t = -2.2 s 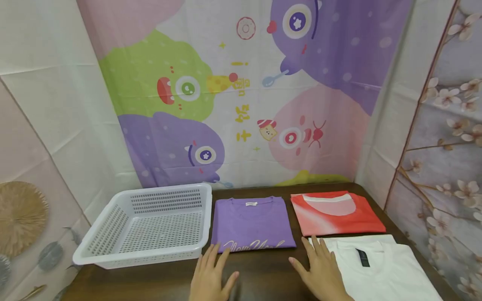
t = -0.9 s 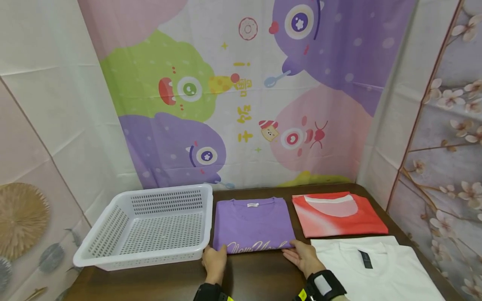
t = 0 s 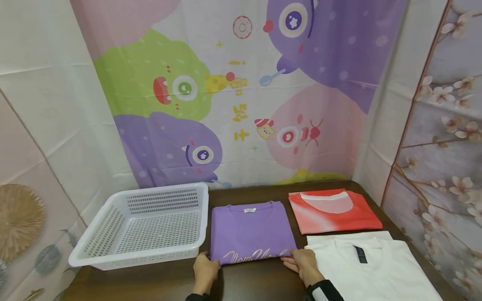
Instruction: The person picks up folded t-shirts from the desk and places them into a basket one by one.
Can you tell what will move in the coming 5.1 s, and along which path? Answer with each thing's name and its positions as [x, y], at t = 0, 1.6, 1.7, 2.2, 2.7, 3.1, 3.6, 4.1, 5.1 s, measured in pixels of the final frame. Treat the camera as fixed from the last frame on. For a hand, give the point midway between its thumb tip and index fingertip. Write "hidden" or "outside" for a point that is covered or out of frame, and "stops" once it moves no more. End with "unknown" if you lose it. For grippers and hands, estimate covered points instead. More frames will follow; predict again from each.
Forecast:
purple folded t-shirt: [252, 233] [255, 268] [255, 268] [255, 272] stops
right hand: [287, 247] [294, 270] [294, 269] unknown

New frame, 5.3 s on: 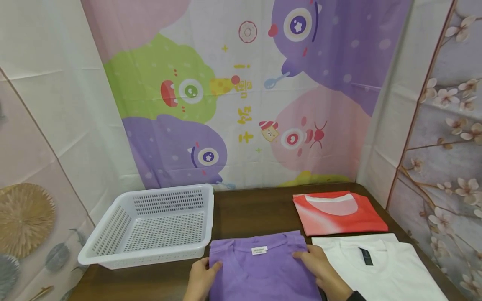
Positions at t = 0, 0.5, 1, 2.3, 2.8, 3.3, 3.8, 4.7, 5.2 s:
purple folded t-shirt: [263, 272] [261, 269] [254, 266] [196, 254] [175, 244] [158, 231] [144, 215] [145, 222] [140, 229]
left hand: [218, 256] [214, 254] [203, 256] [139, 239] [116, 229] [99, 216] [85, 200] [96, 213] [93, 220]
right hand: [287, 247] [290, 246] [285, 242] [237, 222] [218, 212] [204, 200] [196, 191] [188, 203] [181, 217]

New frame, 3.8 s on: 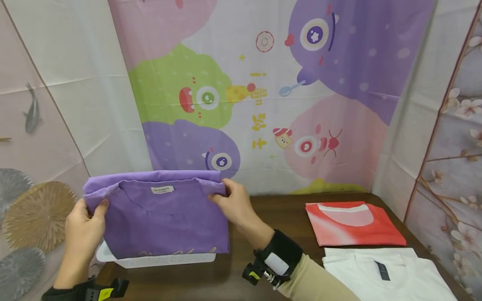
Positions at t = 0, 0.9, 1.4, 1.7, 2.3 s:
purple folded t-shirt: [162, 216] [161, 223] [156, 230] [155, 233] [161, 235]
left hand: [108, 199] [115, 212] [112, 219] [113, 221] [117, 226]
right hand: [212, 194] [202, 206] [195, 219] [193, 224] [199, 220]

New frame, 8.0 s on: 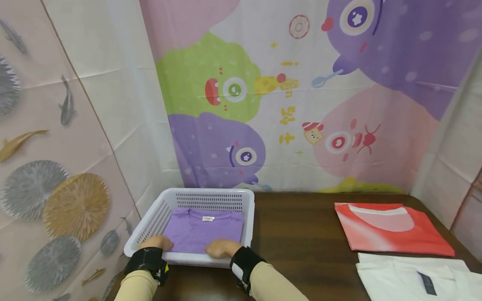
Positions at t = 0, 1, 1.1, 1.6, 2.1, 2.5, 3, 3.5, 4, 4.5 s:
right hand: [206, 243] [213, 240] [216, 237] [238, 229] [262, 228] [284, 228] [311, 231] [335, 238] [368, 243] [392, 250]

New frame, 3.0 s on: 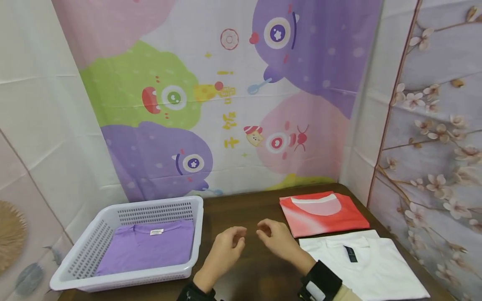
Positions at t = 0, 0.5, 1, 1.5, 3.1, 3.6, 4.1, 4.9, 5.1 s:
white folded t-shirt: [361, 268] [361, 268] [361, 268] [361, 268] [356, 268] [356, 268] [353, 269] [341, 273] [337, 273]
left hand: [242, 231] [259, 235] [275, 243] [294, 250] [303, 258] [308, 264] [307, 268] [294, 273] [289, 273]
right hand: [254, 226] [275, 229] [303, 229] [322, 231] unknown

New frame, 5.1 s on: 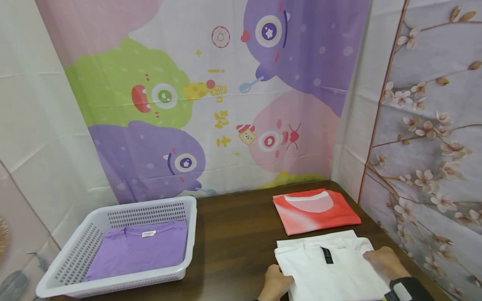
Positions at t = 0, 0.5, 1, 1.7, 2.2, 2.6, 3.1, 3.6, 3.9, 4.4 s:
white folded t-shirt: [331, 269] [323, 270] [321, 270] [305, 276] [298, 277] [294, 277] [277, 281] [255, 283] [249, 283] [248, 284]
left hand: [284, 271] [277, 267] [273, 263] [254, 270] [250, 265] [246, 266] [229, 271] [207, 278] [201, 279] [200, 278]
right hand: [364, 253] [357, 249] [355, 252] [333, 258] [326, 254] [323, 257] [304, 262] [284, 264] [278, 266] [279, 267]

